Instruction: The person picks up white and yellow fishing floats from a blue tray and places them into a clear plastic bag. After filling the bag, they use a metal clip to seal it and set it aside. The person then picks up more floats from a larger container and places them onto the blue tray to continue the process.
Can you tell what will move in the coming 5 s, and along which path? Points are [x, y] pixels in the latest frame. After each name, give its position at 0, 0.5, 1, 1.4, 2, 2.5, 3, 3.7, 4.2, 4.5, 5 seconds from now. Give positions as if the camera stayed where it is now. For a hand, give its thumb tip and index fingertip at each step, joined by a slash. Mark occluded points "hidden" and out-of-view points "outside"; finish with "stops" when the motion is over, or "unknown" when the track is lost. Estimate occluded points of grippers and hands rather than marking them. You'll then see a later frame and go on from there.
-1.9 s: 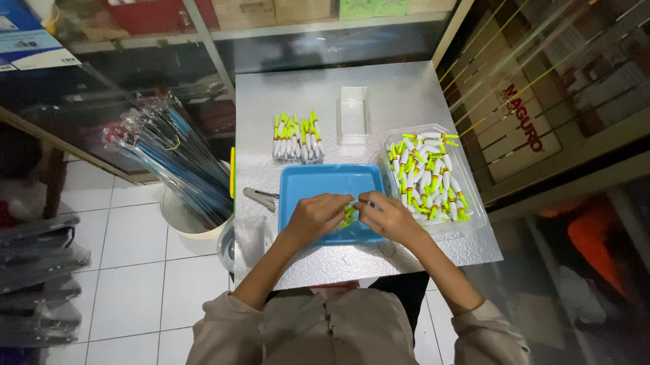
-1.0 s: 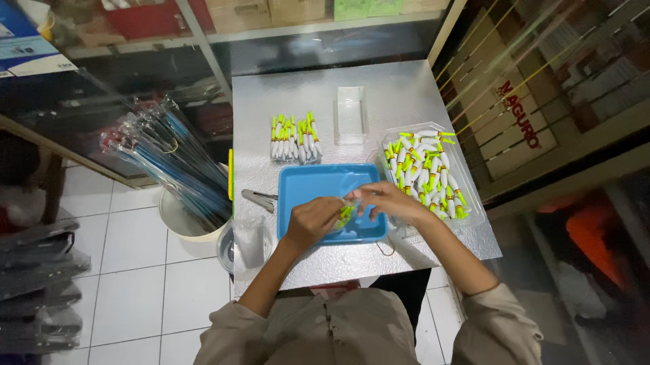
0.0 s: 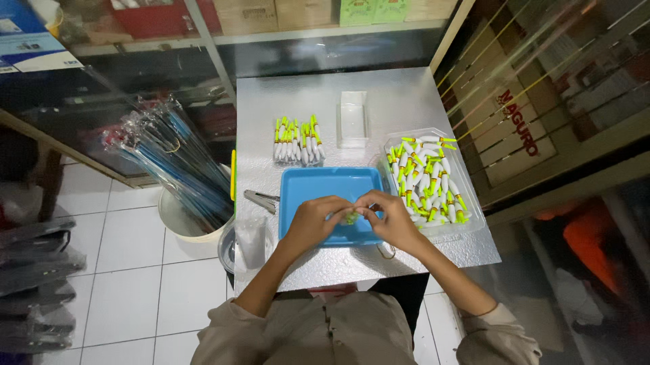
clear plastic bag of floats: [348, 216] [343, 221] [254, 215] [224, 218] [282, 221] [348, 223] [357, 220] [357, 205] [347, 217] stops
metal stapler: [261, 200] [261, 200] [260, 197] [259, 196] [319, 165] [377, 199] [382, 198] [385, 195] [384, 199] [396, 197] [363, 196]
left hand: [347, 212]/[353, 209] [345, 207]/[347, 205] [236, 207]/[237, 203] [203, 211]/[204, 207] [276, 209]/[281, 209] [348, 214]/[351, 210] [353, 213]/[357, 208] [342, 210]/[343, 203] [341, 206]/[341, 201] stops
right hand: [357, 209]/[355, 208] [359, 208]/[355, 200] [311, 197]/[307, 193] [269, 201]/[268, 192] [324, 177]/[323, 153] [369, 214]/[375, 193] [371, 208]/[377, 198] [376, 202]/[385, 196] [376, 205]/[387, 201] [385, 206]/[396, 198] [355, 206]/[362, 192]

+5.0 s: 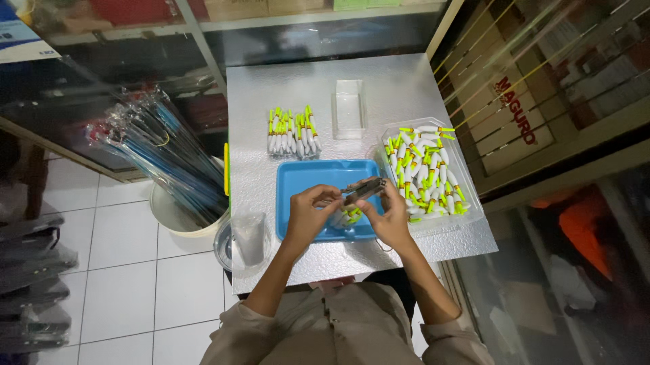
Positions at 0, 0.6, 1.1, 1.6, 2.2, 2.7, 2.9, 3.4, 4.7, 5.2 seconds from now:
metal stapler: [364, 190] [361, 189] [364, 187] [361, 184] [371, 188] [369, 189] [368, 189] [368, 184] [407, 246] [408, 244]
left hand: [341, 202]/[341, 190] [341, 199]/[334, 182] [340, 203]/[333, 180] [350, 212]/[344, 183] [345, 198]/[348, 192] [346, 199]/[347, 196] [345, 199]/[349, 196] [349, 218]/[344, 194] [348, 220]/[335, 199] [354, 234]/[340, 209]
right hand: [354, 199]/[361, 184] [353, 199]/[360, 190] [351, 193]/[359, 188] [354, 192]/[362, 186] [367, 201]/[375, 192] [360, 197]/[369, 192] [361, 197]/[371, 192] [357, 192]/[371, 189] [409, 254]/[411, 247] [350, 256]/[369, 221]

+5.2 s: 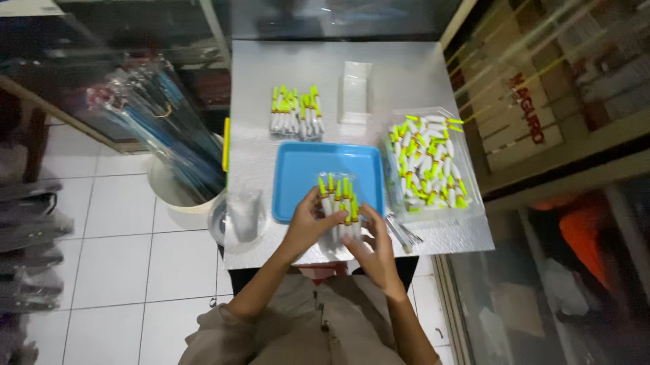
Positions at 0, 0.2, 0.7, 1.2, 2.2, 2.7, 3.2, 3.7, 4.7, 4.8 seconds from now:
clear plastic bag of floats: [339, 205] [332, 191] [317, 104] [320, 113] [313, 112] stops
empty clear plastic bag: [243, 214] [243, 214] [243, 214] [243, 214] [243, 214] [247, 220] [259, 223] [254, 226] [249, 221] [249, 221]
left hand: [351, 217]/[337, 191] [338, 204]/[321, 176] [313, 130]/[313, 105] [313, 135]/[311, 109] [242, 222]/[224, 195] [260, 215]/[244, 200] [256, 215]/[257, 210] [261, 229]/[249, 211] [412, 188]/[406, 157] [419, 170]/[414, 139]
right hand: [345, 238]/[366, 204] [333, 222]/[347, 184] [319, 118]/[331, 92] [325, 119]/[333, 109] [248, 197]/[240, 186] [248, 197]/[247, 196] [265, 203]/[266, 203] [259, 215]/[264, 215] [430, 182]/[438, 170] [437, 177]/[444, 165]

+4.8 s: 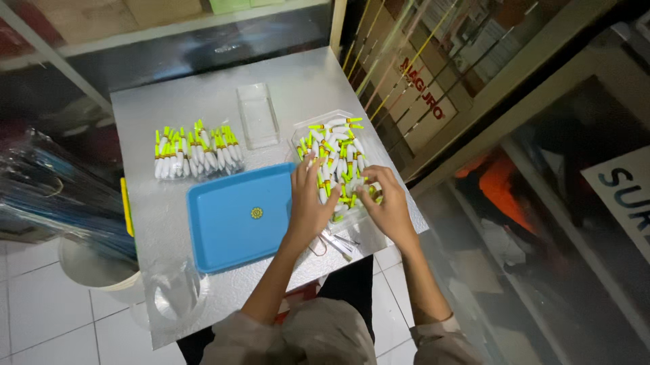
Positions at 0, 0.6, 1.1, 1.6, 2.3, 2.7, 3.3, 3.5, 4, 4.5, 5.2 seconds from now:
handful of white and yellow floats: hidden hidden hidden hidden [344, 156] [340, 153] [316, 135] [323, 147] [332, 161] [329, 171] [244, 249]
left hand: [339, 186]/[325, 157] [352, 175]/[329, 136] [352, 176]/[336, 134] [352, 175]/[333, 129] [345, 171]/[345, 151] [348, 167]/[341, 157] [336, 143]/[333, 137] [345, 143]/[332, 132] [338, 153]/[333, 143] [332, 163]/[327, 160] [243, 226]/[237, 226]
right hand: [359, 189]/[361, 175] [357, 181]/[358, 174] [361, 178]/[362, 174] [362, 177]/[362, 174] [363, 177]/[362, 175] [363, 177]/[361, 175] [368, 176]/[372, 165] [349, 181]/[362, 164] [357, 166]/[345, 156] [376, 176]/[375, 155] [305, 190]/[301, 185]

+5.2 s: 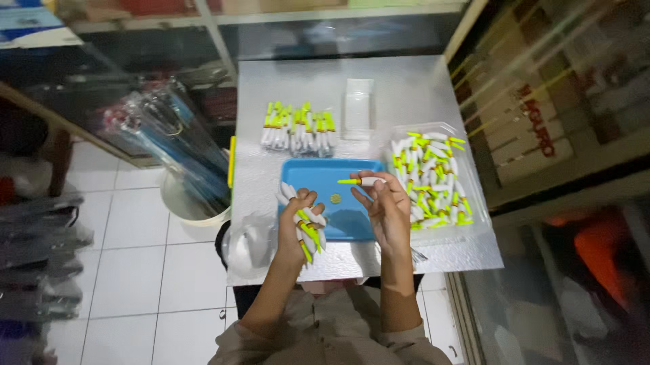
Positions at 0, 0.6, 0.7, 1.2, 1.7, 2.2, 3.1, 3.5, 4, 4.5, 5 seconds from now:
handful of white and yellow floats: [304, 223] [285, 224] [285, 224] [293, 223] [292, 226] [291, 226] [298, 220] [275, 223] [285, 220] [288, 217] [297, 216]
white and yellow float: [363, 181] [307, 220] [306, 223] [316, 220] [341, 204] [327, 204] [323, 170] stops
white and yellow float: hidden hidden hidden hidden hidden hidden [315, 196] [347, 191] [349, 185] [351, 178] [351, 178]
white and yellow float: hidden hidden hidden hidden hidden hidden [311, 205] [355, 198] stops
left hand: [307, 201]/[301, 199] [298, 205]/[290, 209] [299, 206]/[296, 211] [302, 199]/[301, 208] [302, 199]/[300, 208] [307, 204]/[300, 214] [320, 216]/[308, 214] [284, 196]/[278, 200] [288, 193]/[283, 200] [291, 188]/[285, 195] [297, 187]/[294, 194]
right hand: [378, 182]/[373, 175] [292, 230]/[298, 217] [296, 230]/[298, 220] [303, 245]/[303, 214] [361, 175]/[349, 190] [327, 184]/[337, 176] [315, 193]/[311, 186] [351, 174]/[341, 169] [318, 204]/[317, 185] [292, 230]/[292, 212] [308, 215]/[309, 209]

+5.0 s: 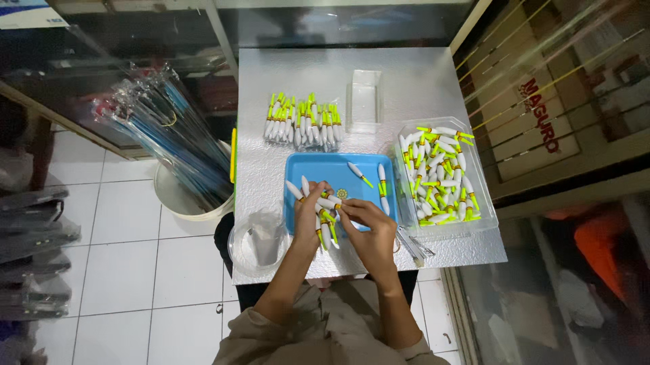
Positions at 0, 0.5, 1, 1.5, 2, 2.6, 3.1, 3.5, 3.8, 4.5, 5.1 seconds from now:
handful of white and yellow floats: [319, 211] [316, 212] [309, 213] stops
white and yellow float: [331, 205] [360, 194] [347, 167] stops
white and yellow float: hidden hidden hidden hidden [319, 216] [327, 211] [365, 196] [358, 200] [363, 187] stops
left hand: [321, 182]/[317, 189] [313, 178]/[329, 172] [310, 180]/[309, 186] [296, 175]/[297, 191] [298, 175]/[295, 189] [307, 175]/[304, 188] [307, 175]/[304, 189] [308, 178]/[303, 193] [308, 177]/[303, 191] [289, 175]/[300, 189] [286, 176]/[296, 188]
right hand: [338, 213]/[339, 207] [357, 202]/[361, 193] [370, 201]/[384, 185] [321, 235]/[322, 217] [325, 229]/[320, 217] [337, 222]/[328, 219] [371, 208]/[374, 204] [366, 207]/[372, 194] [349, 215]/[351, 195] [348, 214]/[348, 209] [352, 205]/[367, 185]

